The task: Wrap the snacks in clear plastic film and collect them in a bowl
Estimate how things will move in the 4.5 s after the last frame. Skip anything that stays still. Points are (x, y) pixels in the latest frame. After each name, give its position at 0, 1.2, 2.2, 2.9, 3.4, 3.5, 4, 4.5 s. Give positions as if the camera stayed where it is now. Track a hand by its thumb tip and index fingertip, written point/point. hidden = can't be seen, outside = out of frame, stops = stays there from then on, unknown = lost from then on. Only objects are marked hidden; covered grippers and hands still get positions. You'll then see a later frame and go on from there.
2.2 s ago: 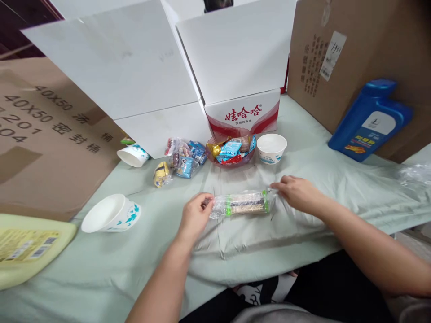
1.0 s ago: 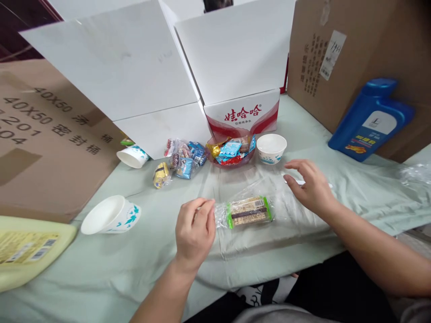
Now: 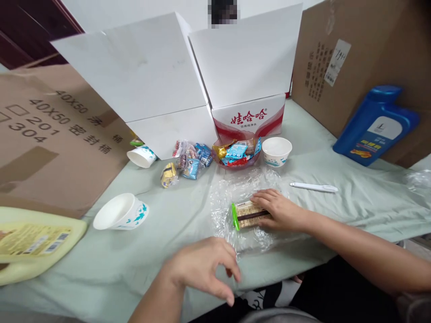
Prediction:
green-edged cracker packet: (249, 214) (219, 158) stops
clear plastic film sheet: (241, 208) (257, 215) (259, 214) (246, 211) (259, 204) (258, 204) (255, 205) (254, 200)
left hand: (242, 289)/(242, 283) (232, 245)/(233, 210) (224, 251)/(227, 255) (214, 205)/(211, 201) (251, 229)/(249, 204) (251, 229)/(249, 204) (237, 231)/(235, 215) (217, 225)/(220, 227)
right hand: (259, 222)/(249, 202) (216, 156)/(215, 150) (313, 235)/(308, 239) (279, 190)/(276, 187) (287, 182)/(283, 179) (281, 186)/(277, 178) (284, 228)/(270, 204) (292, 205)/(290, 207)

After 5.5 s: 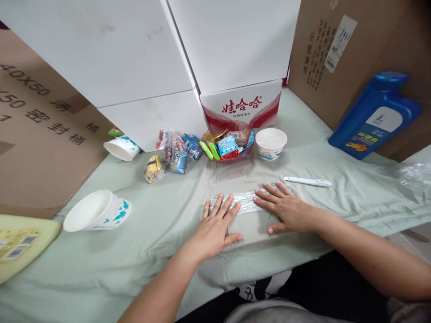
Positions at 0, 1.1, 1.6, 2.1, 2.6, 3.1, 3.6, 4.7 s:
clear plastic film sheet: (245, 203) (242, 227) (237, 221) (232, 223) (239, 226) (249, 237) (248, 230) (241, 215)
left hand: (242, 237)/(241, 205) (239, 221)/(237, 219) (220, 214)/(218, 199) (206, 215)/(210, 202) (228, 221)/(232, 209) (241, 224)/(247, 223) (234, 227)/(245, 230) (233, 230)/(239, 230)
right hand: (268, 233)/(254, 199) (262, 240)/(246, 208) (259, 232)/(248, 221) (259, 249)/(246, 243) (258, 244)/(250, 239) (263, 258)/(252, 248) (260, 245)/(255, 243) (255, 229)/(243, 221)

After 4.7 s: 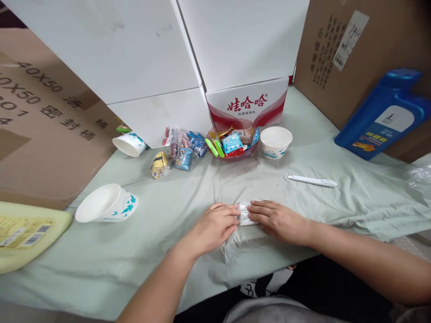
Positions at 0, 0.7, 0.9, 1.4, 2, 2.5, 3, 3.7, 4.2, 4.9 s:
clear plastic film sheet: (244, 213) (268, 147) hidden hidden hidden hidden hidden hidden hidden hidden
light blue snack packet: (182, 159) (182, 159) (182, 159) (182, 159) (182, 156) (218, 175) (252, 213) (248, 210) (253, 200) (252, 197)
clear plastic film sheet: (181, 156) (181, 156) (181, 156) (181, 156) (196, 165) (211, 173) (251, 209) (248, 207) (255, 205) (255, 219)
white utility knife: (312, 180) (312, 180) (312, 180) (299, 176) (301, 172) (293, 176) (275, 189) (311, 176) stops
left hand: (237, 227)/(242, 227) (236, 224)/(239, 226) (237, 226)/(240, 225) (232, 210)/(237, 203) (195, 163)/(201, 159) (202, 174)/(205, 169) (240, 211)/(246, 202) (222, 193)/(224, 181) (242, 217)/(245, 221) (231, 227)/(241, 196)
right hand: (258, 227)/(246, 218) (261, 150)/(268, 145) (269, 147)/(272, 137) (302, 177)/(302, 178) (299, 177)/(297, 175) (295, 179)/(294, 178) (278, 194)/(271, 189) (264, 225)/(257, 188) (309, 178)/(300, 183) (281, 222)/(271, 201)

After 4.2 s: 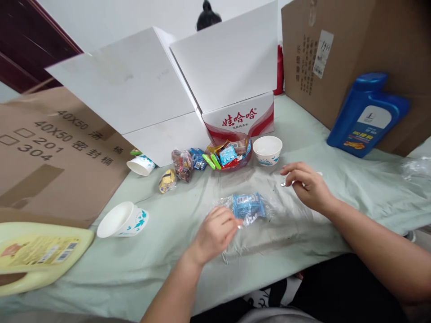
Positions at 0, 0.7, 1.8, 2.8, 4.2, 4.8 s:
light blue snack packet: (248, 206) (249, 204) (250, 209) (243, 144) stops
clear plastic film sheet: (249, 211) (251, 225) (256, 233) (247, 210) (249, 221) (252, 214)
left hand: (237, 224)/(241, 227) (231, 235)/(238, 204) (245, 224)/(245, 209) (247, 234)/(243, 209) (222, 219)/(221, 215) (218, 202)/(219, 196)
right hand: (296, 181)/(288, 187) (277, 227)/(267, 207) (259, 225)/(249, 200) (249, 206)/(237, 192) (286, 211)/(279, 212) (273, 189)/(275, 189)

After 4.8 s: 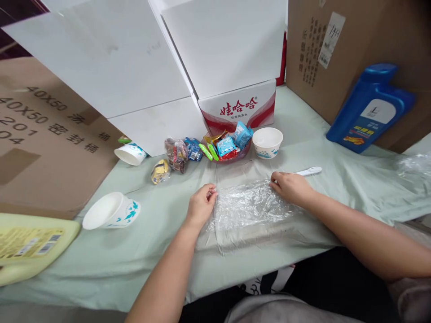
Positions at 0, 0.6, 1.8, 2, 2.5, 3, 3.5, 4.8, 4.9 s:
clear plastic film sheet: (249, 206) (252, 203) (247, 198) (246, 197) (246, 195) (247, 193) (249, 194) (239, 198) (253, 207)
left hand: (215, 194)/(216, 188) (238, 213)/(240, 199) (219, 229)/(218, 224) (208, 222)/(213, 224) (211, 198)/(212, 198) (215, 190)/(212, 189) (223, 196)/(224, 191) (257, 241)/(256, 208) (267, 262)/(272, 228)
right hand: (272, 182)/(273, 182) (268, 183)/(271, 183) (287, 209)/(286, 211) (291, 205)/(291, 211) (282, 188)/(282, 191) (281, 182)/(281, 184) (279, 183)/(279, 186) (281, 215)/(274, 220) (282, 214)/(275, 219)

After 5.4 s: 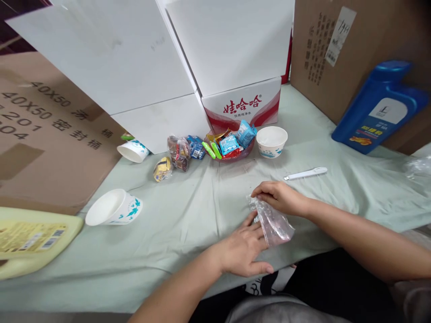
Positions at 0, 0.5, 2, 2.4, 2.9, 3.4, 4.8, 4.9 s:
clear plastic film sheet: (272, 222) (269, 221) (255, 208) (255, 209) (256, 199) (257, 198) (265, 140) hidden
left hand: (277, 274)/(289, 238) (274, 271)/(283, 232) (256, 226)/(255, 217) (251, 216)/(254, 206) (244, 220)/(257, 205) (252, 217)/(256, 206) stops
right hand: (258, 196)/(252, 199) (252, 197)/(250, 198) (258, 198)/(256, 190) (269, 223)/(272, 225) (264, 189)/(263, 190) (265, 186)/(266, 186) (264, 138)/(268, 141) (270, 135)/(270, 135)

